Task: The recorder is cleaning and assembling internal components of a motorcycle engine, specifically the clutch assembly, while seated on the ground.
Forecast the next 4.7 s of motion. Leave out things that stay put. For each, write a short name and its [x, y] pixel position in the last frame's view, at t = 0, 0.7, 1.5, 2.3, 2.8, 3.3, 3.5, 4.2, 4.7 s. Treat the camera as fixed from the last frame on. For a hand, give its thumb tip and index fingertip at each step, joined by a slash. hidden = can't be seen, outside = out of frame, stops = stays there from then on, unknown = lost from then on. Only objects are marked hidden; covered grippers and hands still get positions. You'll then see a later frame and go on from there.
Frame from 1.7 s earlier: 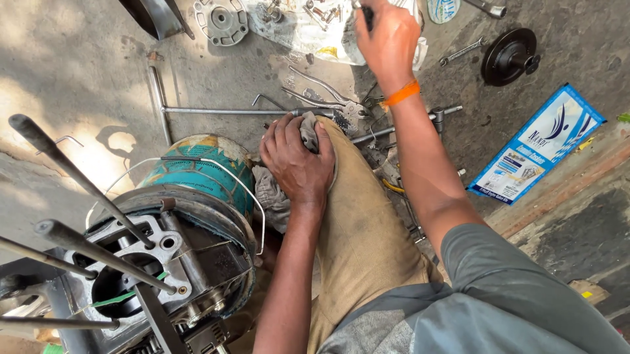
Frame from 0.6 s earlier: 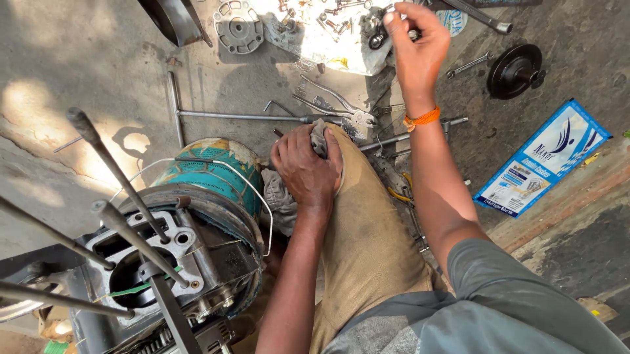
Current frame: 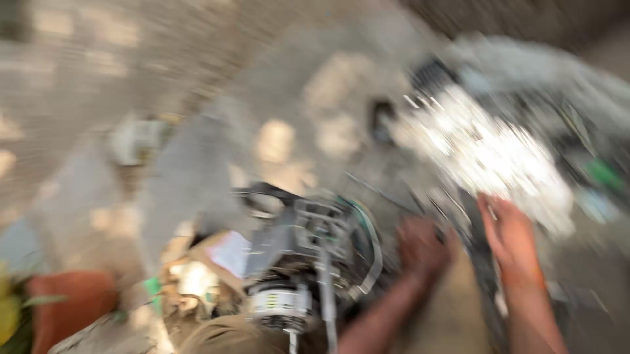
grey cloth rag: [405, 257] [401, 259] [421, 243] stops
bunch of steel bolts: [514, 219] [479, 247] hidden hidden hidden hidden [624, 216] [610, 221] hidden
left hand: [452, 231]/[435, 227] [431, 247]/[433, 224] [435, 233]/[440, 216] stops
right hand: [500, 204]/[494, 198] [485, 230]/[473, 228] [580, 175]/[602, 164] [561, 177]/[566, 169] [583, 170]/[579, 183] unknown

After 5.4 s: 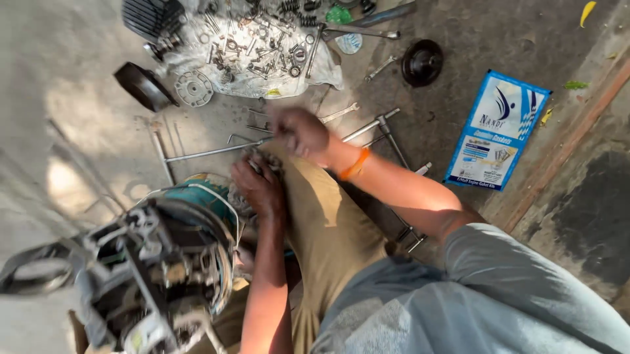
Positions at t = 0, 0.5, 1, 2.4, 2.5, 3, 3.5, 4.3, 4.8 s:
grey cloth rag: [252, 182] [273, 260] [317, 261] [319, 236] [319, 236] [309, 347] [372, 174] hidden hidden
bunch of steel bolts: hidden hidden hidden hidden hidden [324, 252] hidden hidden [362, 319]
left hand: [256, 158]/[248, 155] [331, 343]/[325, 325] [306, 345]/[289, 323] outside outside outside outside [356, 326]/[358, 303] [316, 318]/[348, 287]
right hand: [280, 107]/[278, 128] [292, 297]/[292, 318] outside [308, 309]/[312, 322] [306, 306]/[312, 319] [314, 243]/[324, 256] [360, 307]/[331, 298] unknown

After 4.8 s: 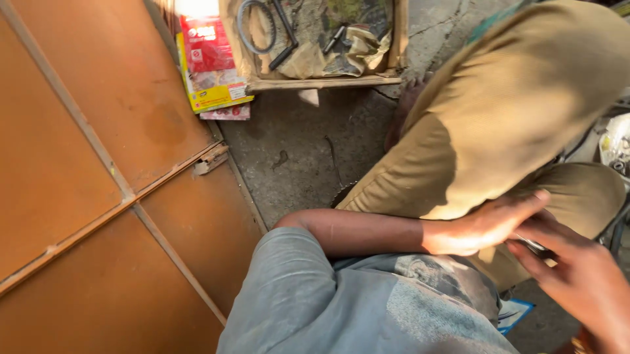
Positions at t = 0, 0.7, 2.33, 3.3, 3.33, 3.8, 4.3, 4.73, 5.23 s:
left hand: [546, 201]/[551, 231] [533, 169]/[531, 174] [443, 159]/[432, 166] [477, 156]/[468, 162] [478, 155]/[469, 161] [489, 155]/[481, 159] [520, 158]/[513, 163] [537, 160]/[529, 168] [541, 156]/[529, 163]
right hand: [516, 250]/[517, 230] outside outside outside outside outside outside outside [604, 171]/[626, 172]

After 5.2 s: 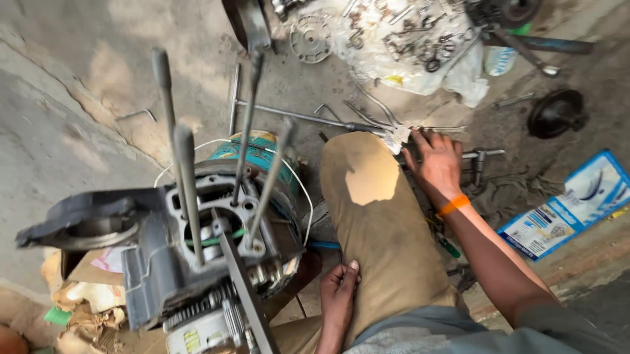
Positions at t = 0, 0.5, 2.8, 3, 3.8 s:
grey cloth rag: [507, 195] hidden [504, 209] [491, 189] [435, 314]
left hand: [355, 264]/[356, 283] [342, 275]/[340, 293] unknown
right hand: [405, 151]/[415, 126] [423, 206]/[436, 192] [485, 208]/[502, 209] [490, 185]/[513, 188] [454, 317]/[452, 290]

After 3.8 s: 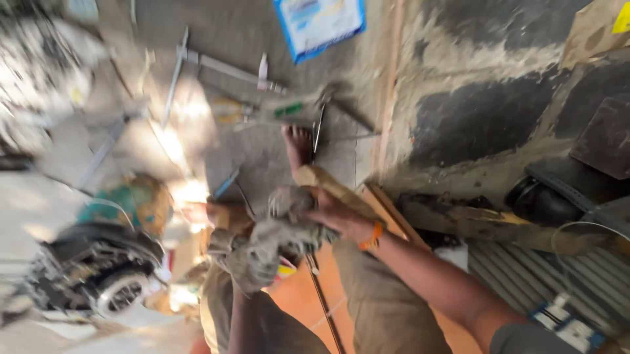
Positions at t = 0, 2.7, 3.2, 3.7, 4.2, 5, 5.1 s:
grey cloth rag: [271, 241] [272, 118] [419, 218] [278, 312] outside outside outside
square metal clutch lifter plate: hidden [393, 55] [329, 165] [260, 287] outside outside outside
left hand: [265, 231]/[268, 223] [240, 150]/[231, 148] [354, 206]/[356, 194] [275, 272]/[269, 260] outside/[316, 345] outside outside
right hand: [292, 215]/[289, 184] [401, 72]/[391, 82] [353, 218]/[350, 214] [252, 288]/[252, 292] outside outside outside

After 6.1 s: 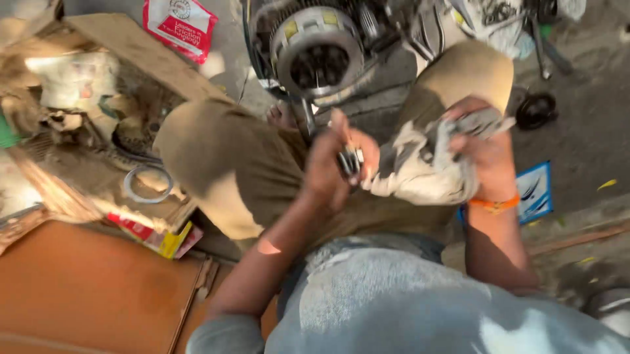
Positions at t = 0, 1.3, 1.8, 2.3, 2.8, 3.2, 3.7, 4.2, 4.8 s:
grey cloth rag: [438, 162] [486, 173] [486, 173] [486, 173] [486, 173] [486, 173] [486, 173] hidden hidden
square metal clutch lifter plate: [443, 148] [328, 121] [314, 68] [327, 47] [325, 48] [320, 45] [320, 45] [327, 60] [326, 56]
bunch of steel bolts: [351, 160] hidden [276, 92] [293, 73] [292, 75] [309, 104] [310, 111] [281, 88] [283, 81]
single steel bolt: hidden hidden hidden hidden hidden hidden [327, 106] [345, 35] [333, 26]
left hand: [334, 123]/[364, 154] [316, 140]/[319, 128] [303, 81]/[301, 71] [317, 56]/[311, 58] [316, 58]/[308, 54] [286, 82]/[313, 64] [304, 80]/[329, 73] [308, 71]/[302, 57] [306, 62]/[299, 40]
right hand: [447, 153]/[452, 127] [517, 176]/[530, 165] [343, 75]/[342, 62] [356, 46]/[360, 44] [352, 49]/[355, 42] [354, 76]/[358, 60] [331, 95]/[331, 84] [353, 58]/[356, 38] [336, 47]/[339, 32]

